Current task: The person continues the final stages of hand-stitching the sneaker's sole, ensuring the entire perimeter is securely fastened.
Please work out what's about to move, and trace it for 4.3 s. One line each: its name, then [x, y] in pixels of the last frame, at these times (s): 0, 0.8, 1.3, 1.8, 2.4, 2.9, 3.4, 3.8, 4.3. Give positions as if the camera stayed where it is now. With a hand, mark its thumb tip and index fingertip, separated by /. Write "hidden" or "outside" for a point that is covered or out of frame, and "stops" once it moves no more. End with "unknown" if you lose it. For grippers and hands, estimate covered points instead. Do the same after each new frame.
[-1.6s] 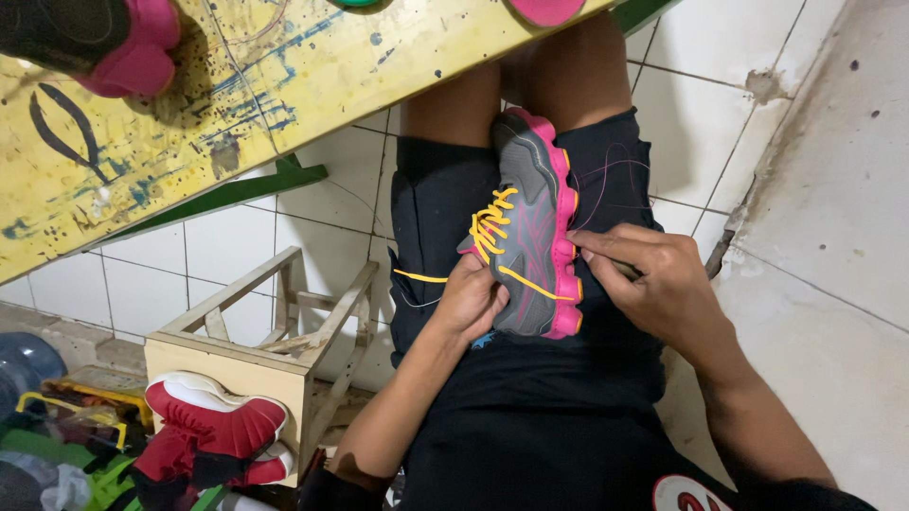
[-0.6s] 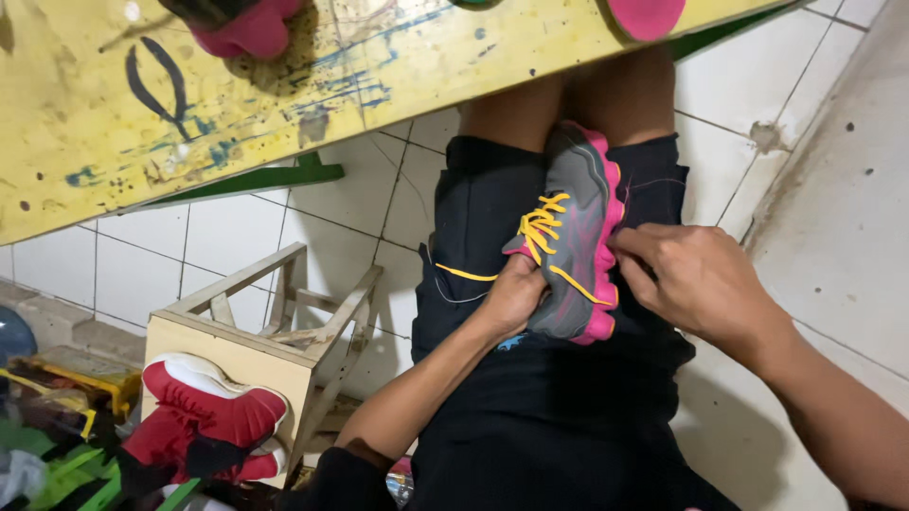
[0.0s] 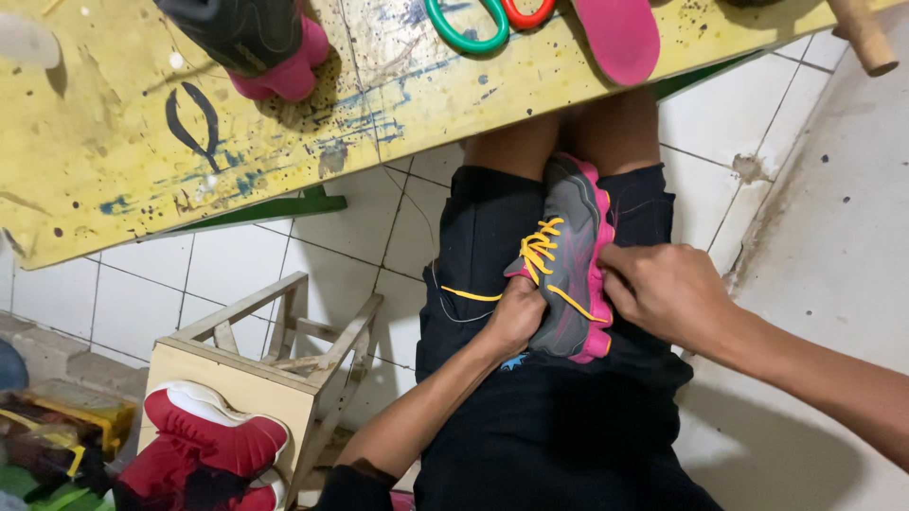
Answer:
small stitching awl: hidden hidden [626, 276] [630, 273] [636, 270] [657, 267] [663, 273] [656, 266] [650, 261]
left hand: [565, 278]/[573, 256] [563, 301]/[574, 275] [541, 276]/[559, 265] [550, 282]/[564, 278] [551, 281]/[566, 278] [557, 292]/[572, 304] [559, 286]/[573, 292] [557, 278]/[568, 281] [555, 273]/[564, 273]
right hand: [609, 275]/[608, 273] [622, 280]/[612, 280] [628, 280]/[621, 279] [624, 279]/[623, 276] [623, 266]/[623, 269] [672, 268]/[668, 276] [653, 269]/[644, 284] [638, 272]/[627, 262] [626, 257]/[618, 250]

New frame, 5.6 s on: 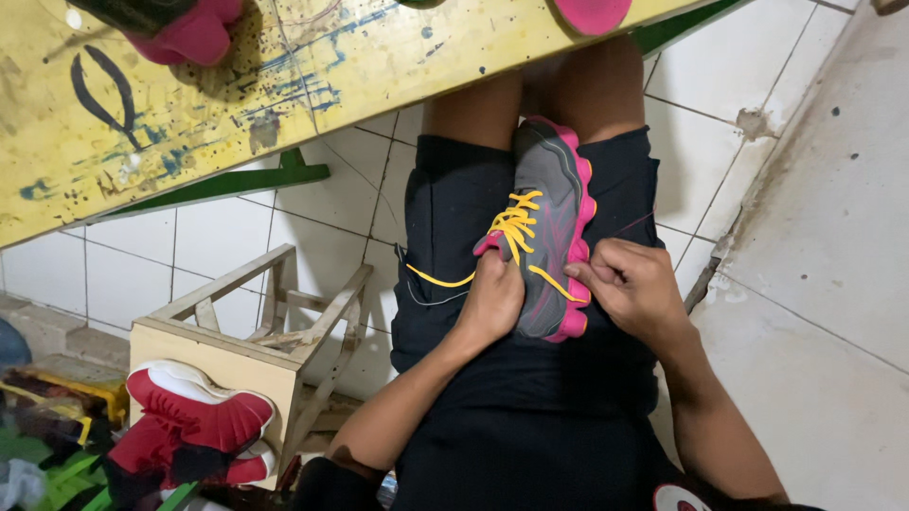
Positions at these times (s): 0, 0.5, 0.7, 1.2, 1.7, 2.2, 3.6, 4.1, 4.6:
small stitching awl: [611, 274] [616, 269] [614, 269] [607, 260] [654, 261] [653, 259] [621, 260] [610, 254] [602, 248]
thin pink stitching thread: [632, 224] [639, 221] [636, 219] [631, 219] [619, 234] [616, 256] [629, 219] hidden hidden
left hand: [518, 249]/[528, 239] [522, 246]/[533, 234] [524, 248]/[535, 235] [523, 246]/[535, 235] [517, 248]/[528, 235] [520, 249]/[531, 236] [529, 254]/[542, 240] [533, 252]/[547, 237] [536, 250]/[550, 233]
right hand: [566, 267]/[610, 289] [573, 272]/[602, 262] [570, 271]/[599, 272] [569, 271]/[594, 266] [603, 263]/[621, 226] [637, 255]/[623, 230] [606, 261]/[579, 250] [591, 256]/[581, 250] [582, 258]/[591, 258]

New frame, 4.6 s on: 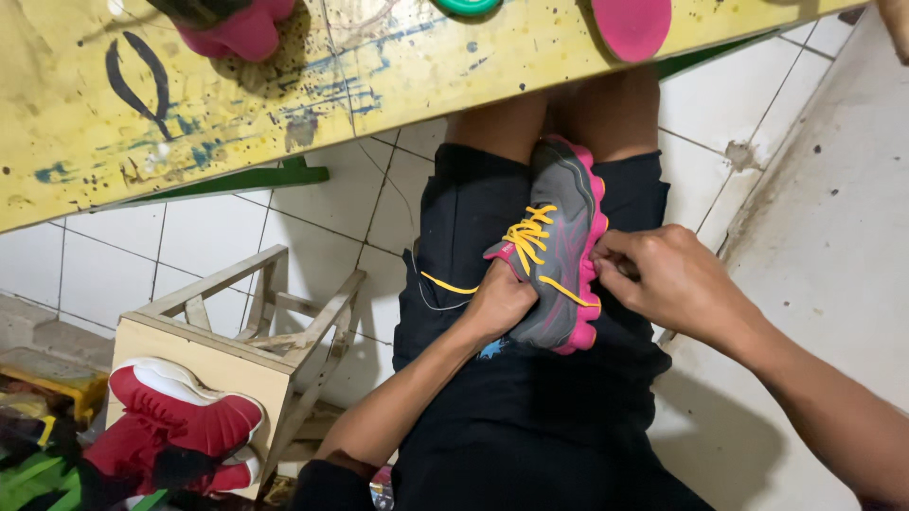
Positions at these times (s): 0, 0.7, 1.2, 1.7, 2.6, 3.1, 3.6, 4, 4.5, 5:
small stitching awl: [619, 263] [618, 265] hidden hidden hidden hidden hidden [617, 280] [617, 277] [640, 287]
left hand: [551, 262]/[565, 245] [550, 282]/[565, 265] [525, 269]/[539, 254] [553, 262]/[567, 252] [564, 272]/[568, 250] [525, 273]/[534, 260] [549, 266]/[562, 256] [546, 270]/[555, 284] [554, 266]/[564, 269] [556, 263]/[565, 246]
right hand: [599, 271]/[607, 272] [604, 268]/[612, 272] [615, 271]/[620, 273] [608, 273]/[608, 272] [591, 277]/[599, 273] [618, 280]/[613, 284] [613, 279]/[609, 276] [606, 277]/[608, 275] [614, 272]/[615, 279] [622, 282]/[617, 288]

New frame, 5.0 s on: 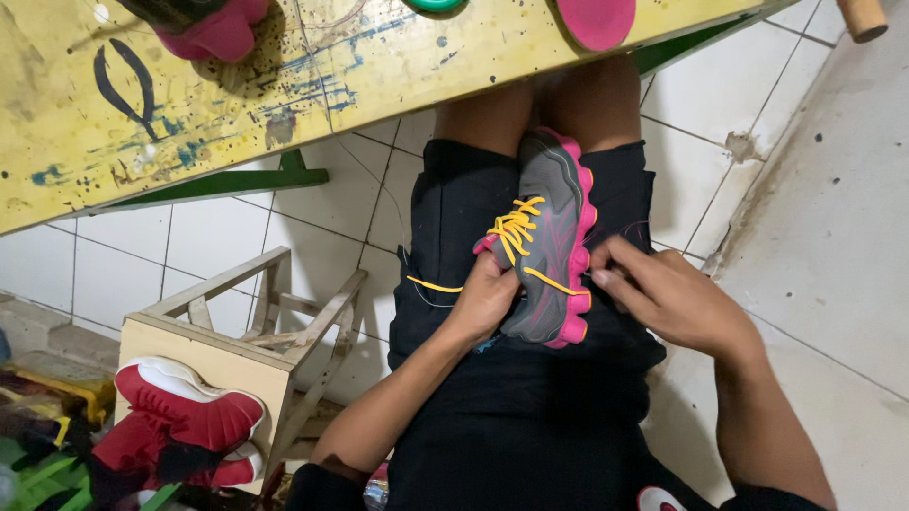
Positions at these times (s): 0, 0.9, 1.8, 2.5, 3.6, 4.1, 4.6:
small stitching awl: [622, 275] [619, 269] [594, 258] [607, 260] [675, 272] [627, 259] [773, 229]
thin pink stitching thread: [632, 227] [630, 228] hidden [632, 227] [625, 245] [633, 226] [656, 224]
left hand: [540, 255]/[550, 238] [539, 259]/[546, 237] [547, 252]/[548, 232] [542, 261]/[547, 239] [542, 260]/[550, 244] [533, 258]/[540, 244] [515, 258]/[523, 237]
right hand: [604, 271]/[600, 277] [604, 270]/[583, 257] [593, 260]/[595, 262] [584, 254]/[595, 256] [642, 290]/[640, 234] [595, 246]/[587, 238] [749, 193]/[751, 191]

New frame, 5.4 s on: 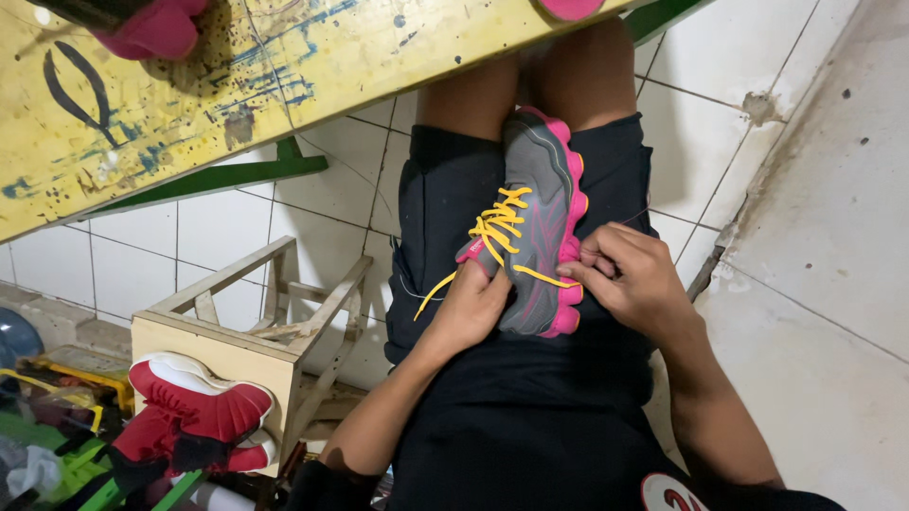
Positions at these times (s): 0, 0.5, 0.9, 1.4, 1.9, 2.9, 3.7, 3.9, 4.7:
small stitching awl: [608, 264] [617, 266] [605, 263] [599, 259] [608, 258] [616, 270] [576, 256] [574, 257] [587, 250]
thin pink stitching thread: [636, 216] [630, 221] [636, 220] hidden hidden [608, 182] [614, 171] [614, 177] [610, 165]
left hand: [514, 267]/[528, 262] [533, 264]/[538, 255] [533, 263]/[536, 251] [525, 272]/[522, 280] [524, 268]/[520, 266] [520, 268]/[529, 242] [528, 266]/[533, 230] [532, 265]/[536, 242] [508, 256]/[521, 240]
right hand: [558, 266]/[586, 269] [564, 279]/[575, 235] [558, 267]/[581, 258] [557, 263]/[576, 259] [564, 270]/[576, 246] [591, 262]/[573, 255] [569, 258]/[595, 266] [563, 257]/[587, 263] [583, 252]/[603, 251]

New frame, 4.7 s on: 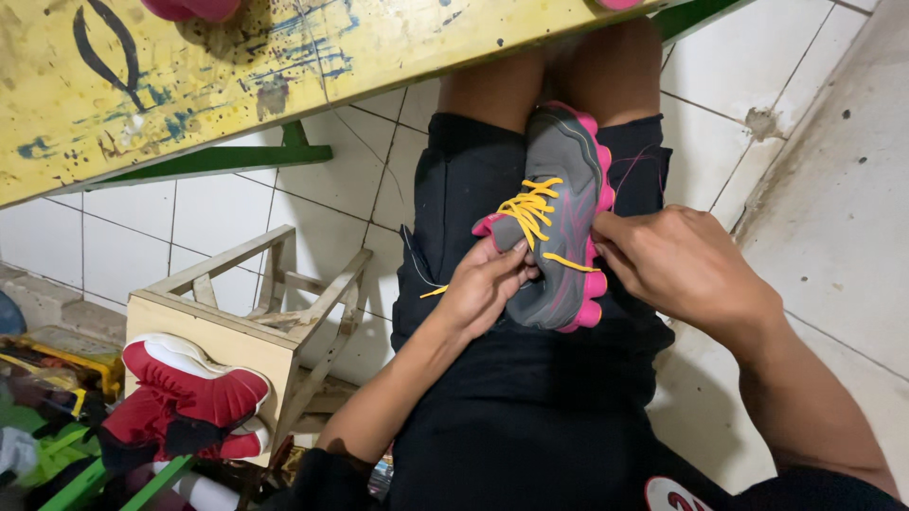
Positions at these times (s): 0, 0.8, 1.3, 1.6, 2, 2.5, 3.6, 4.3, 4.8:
small stitching awl: [608, 244] [601, 243] [608, 244] [642, 237] [627, 252] [658, 276] [636, 248] [649, 266] [688, 263]
thin pink stitching thread: [636, 160] [639, 160] [635, 160] [632, 167] [638, 167] [632, 172] [629, 181] [634, 211] [634, 246]
left hand: [527, 247]/[541, 232] [550, 243]/[559, 212] [556, 229]/[566, 215] [555, 239]/[562, 218] [560, 250]/[569, 225] [552, 244]/[559, 220] [528, 247]/[536, 223] [538, 237]/[537, 218] [532, 232]/[542, 224]
right hand: [604, 245]/[624, 245] [599, 251]/[608, 246] [601, 246]/[618, 253] [634, 239]/[644, 238] [627, 255]/[621, 270] [628, 277]/[621, 261] [602, 228]/[594, 229] [633, 262]/[625, 275] [647, 261]/[646, 255]

